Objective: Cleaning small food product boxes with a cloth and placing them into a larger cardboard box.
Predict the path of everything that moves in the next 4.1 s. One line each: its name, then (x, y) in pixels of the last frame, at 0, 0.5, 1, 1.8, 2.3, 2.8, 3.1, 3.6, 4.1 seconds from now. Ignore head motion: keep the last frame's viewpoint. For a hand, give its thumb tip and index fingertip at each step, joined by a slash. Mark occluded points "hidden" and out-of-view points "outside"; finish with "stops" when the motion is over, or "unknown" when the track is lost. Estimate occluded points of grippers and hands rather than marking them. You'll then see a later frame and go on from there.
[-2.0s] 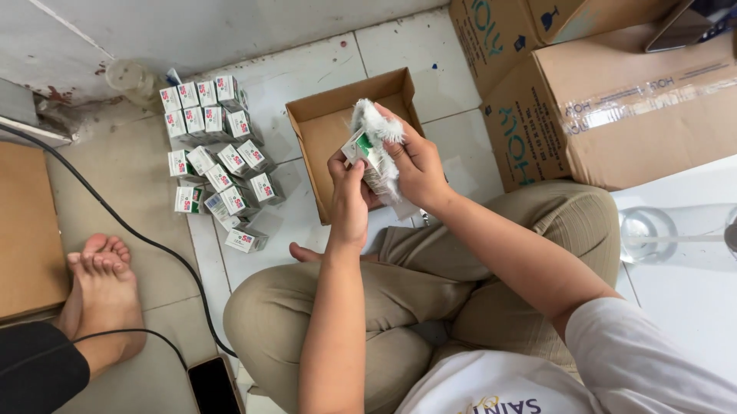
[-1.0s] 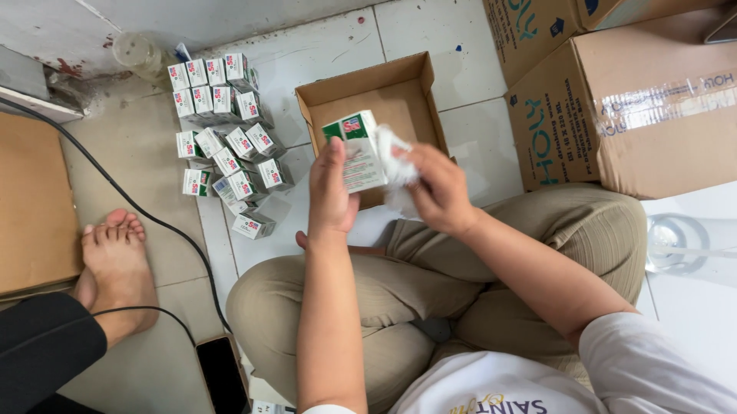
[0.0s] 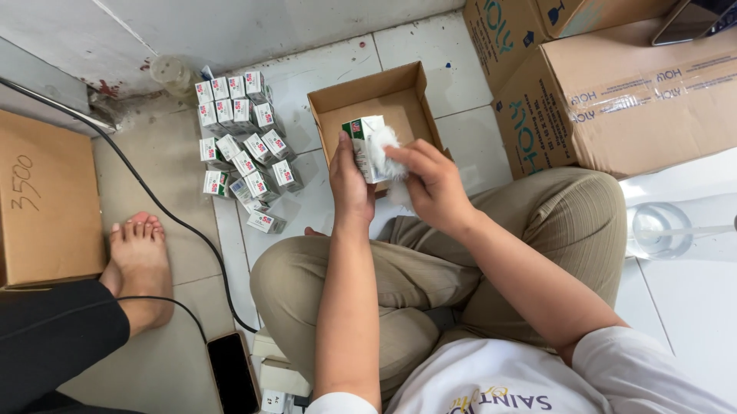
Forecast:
small green and white carton: (367, 149) (365, 149) (392, 142) (373, 133) (385, 152) (403, 153) (414, 157) (424, 165) (406, 149)
fluffy white cloth: (389, 159) (422, 173) (400, 134) (428, 121) (412, 132) (409, 141) (424, 139) (438, 146) (452, 131)
left hand: (344, 133)/(365, 129) (344, 140)/(360, 140) (404, 135)/(393, 127) (381, 116)/(371, 123) (386, 137)/(393, 138) (391, 109)/(426, 127) (401, 112)/(436, 125) (415, 124)/(443, 126) (404, 134)/(415, 116)
right hand: (407, 167)/(387, 154) (435, 173)/(423, 149) (411, 170)/(403, 126) (427, 100)/(432, 91) (422, 115)/(404, 127) (398, 157)/(403, 128) (423, 124)/(425, 139) (428, 126)/(447, 154) (438, 117)/(454, 125)

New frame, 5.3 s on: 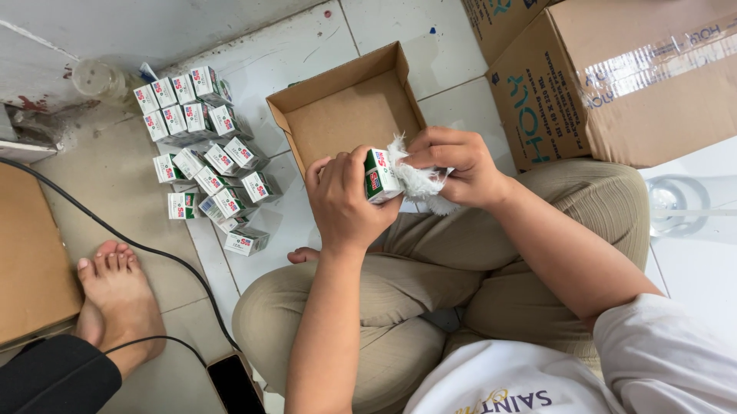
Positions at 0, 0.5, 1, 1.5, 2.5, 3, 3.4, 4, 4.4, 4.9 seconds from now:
small green and white carton: (382, 177) (382, 176) (386, 175) (377, 180) (367, 163) (370, 165) (360, 166) (367, 166) (371, 163) (357, 169)
fluffy white cloth: (419, 178) (417, 178) (438, 170) (438, 130) (410, 173) (412, 165) (418, 151) (408, 154) (423, 131) (430, 151)
left hand: (391, 179)/(372, 149) (390, 183)/(370, 146) (401, 183)/(376, 144) (401, 182)/(374, 143) (389, 172)/(357, 141) (395, 173)/(369, 144) (388, 168)/(367, 140) (354, 163)/(364, 147) (362, 163)/(359, 134) (330, 162)/(363, 123)
right hand: (409, 165)/(403, 167) (417, 166)/(405, 175) (428, 158)/(422, 160) (460, 124)/(459, 122) (408, 163)/(399, 171) (413, 148)/(405, 162) (432, 142)/(423, 149) (415, 151)/(406, 156) (434, 122)/(432, 134) (434, 124)/(432, 112)

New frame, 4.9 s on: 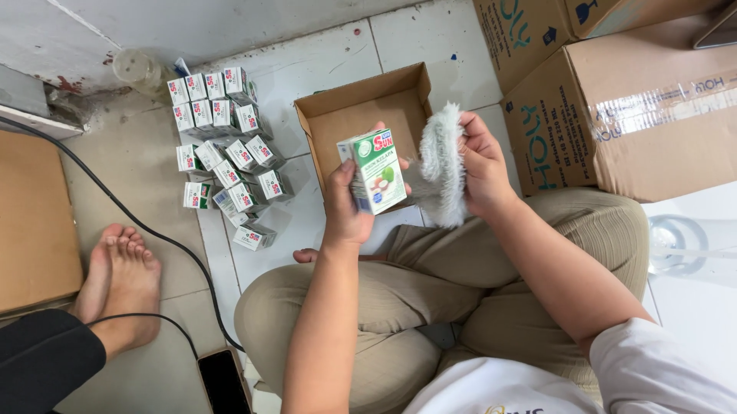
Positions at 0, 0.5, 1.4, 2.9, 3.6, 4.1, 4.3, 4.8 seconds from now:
small green and white carton: (374, 171) (390, 174) (393, 184) (389, 182) (388, 181) (380, 173) (390, 176) (397, 176)
fluffy white cloth: (443, 163) (429, 191) (438, 181) (427, 194) (426, 193) (421, 201) (424, 193) (420, 184)
left hand: (350, 161)/(384, 130) (369, 161)/(395, 157) (376, 153)/(405, 156) (367, 161)/(401, 142) (372, 153)/(398, 163) (363, 159)/(384, 167) (377, 155)/(398, 164) (392, 169)/(387, 139)
right hand: (450, 138)/(449, 127) (417, 187)/(407, 179) (442, 169)/(424, 157) (423, 186)/(408, 165) (421, 186)/(407, 164) (416, 193)/(398, 183) (418, 187)/(403, 167) (417, 182)/(402, 151)

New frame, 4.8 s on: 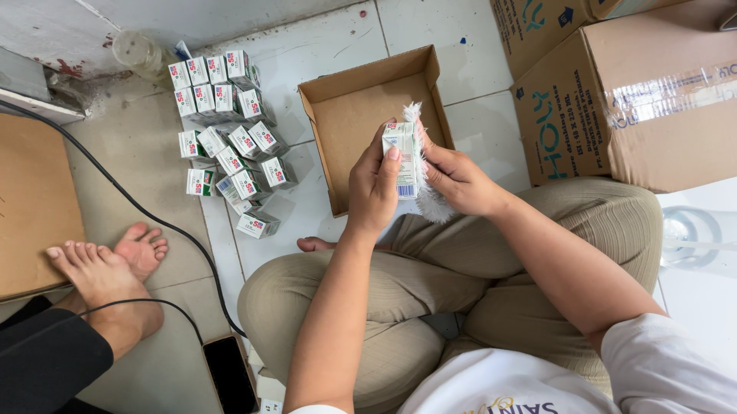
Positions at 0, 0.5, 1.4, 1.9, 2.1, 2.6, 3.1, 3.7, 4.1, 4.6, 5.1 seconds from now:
small green and white carton: (401, 160) (384, 155) (378, 153) (396, 162) (396, 160) (381, 156) (375, 148) (365, 145) (366, 143) (383, 156) (375, 149)
fluffy white cloth: (425, 169) (419, 182) (406, 175) (416, 162) (415, 164) (411, 177) (409, 175) (412, 178) (414, 175) (420, 170) (411, 178)
left hand: (396, 152)/(391, 122) (372, 147)/(369, 115) (365, 139)/(368, 117) (388, 141)/(391, 122) (389, 146)/(386, 123) (374, 144)/(370, 119) (359, 135)/(362, 116) (346, 136)/(362, 127) (351, 131)/(369, 124) (367, 139)/(389, 141) (363, 135)/(385, 134)
right hand: (422, 167)/(407, 135) (412, 186)/(400, 166) (402, 183)/(382, 146) (417, 162)/(406, 117) (414, 166)/(401, 121) (405, 182)/(389, 146) (406, 180)/(389, 158) (422, 170)/(394, 169) (418, 172)/(398, 163) (428, 157)/(403, 150) (410, 173)/(388, 169)

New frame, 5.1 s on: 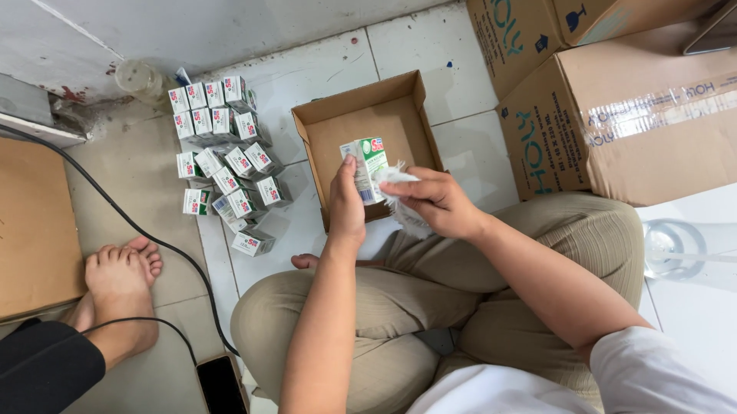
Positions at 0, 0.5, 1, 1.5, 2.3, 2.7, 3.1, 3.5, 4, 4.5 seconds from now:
small green and white carton: (367, 170) (368, 171) (372, 173) (369, 172) (380, 181) (379, 179) (377, 178) (368, 173) (371, 173) (374, 173)
fluffy white cloth: (402, 198) (406, 197) (401, 200) (403, 202) (409, 183) (414, 180) (413, 178) (400, 207) (402, 196) (404, 188)
right hand: (401, 192)/(379, 189) (410, 184)/(383, 177) (406, 198)/(382, 183) (411, 205)/(387, 193) (410, 200)/(394, 161) (417, 184)/(406, 151) (416, 180)/(407, 146) (405, 210)/(382, 198) (408, 205)/(389, 177) (409, 205)/(392, 162)

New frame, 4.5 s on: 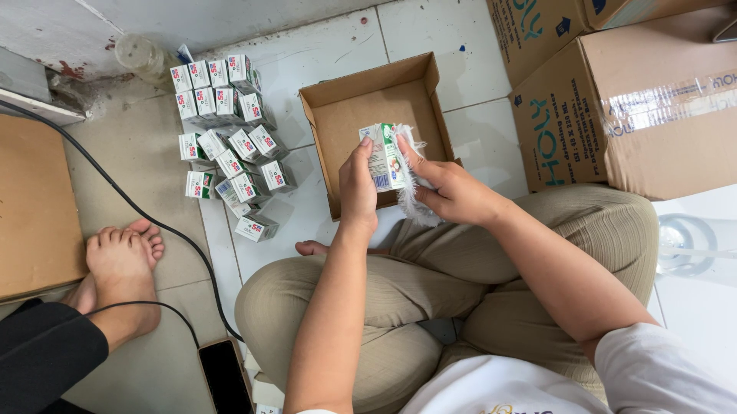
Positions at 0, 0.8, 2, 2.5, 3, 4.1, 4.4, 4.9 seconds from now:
small green and white carton: (383, 158) (378, 158) (389, 162) (397, 166) stops
fluffy white cloth: (413, 175) (410, 191) (416, 181) (420, 172) (422, 163) (412, 168) (419, 169) (420, 166)
left hand: (371, 138)/(387, 147) (365, 139)/(386, 148) (375, 146)/(392, 155) (388, 148)/(403, 163) (388, 146)/(400, 156) (381, 147)/(396, 165) (385, 148)/(399, 163) (385, 146)/(399, 160)
right hand: (418, 192)/(402, 147) (415, 196)/(394, 189) (427, 195)/(405, 156) (427, 207)/(405, 144) (406, 216)/(410, 135) (405, 210)/(400, 142) (404, 211)/(402, 135) (404, 213)/(409, 130)

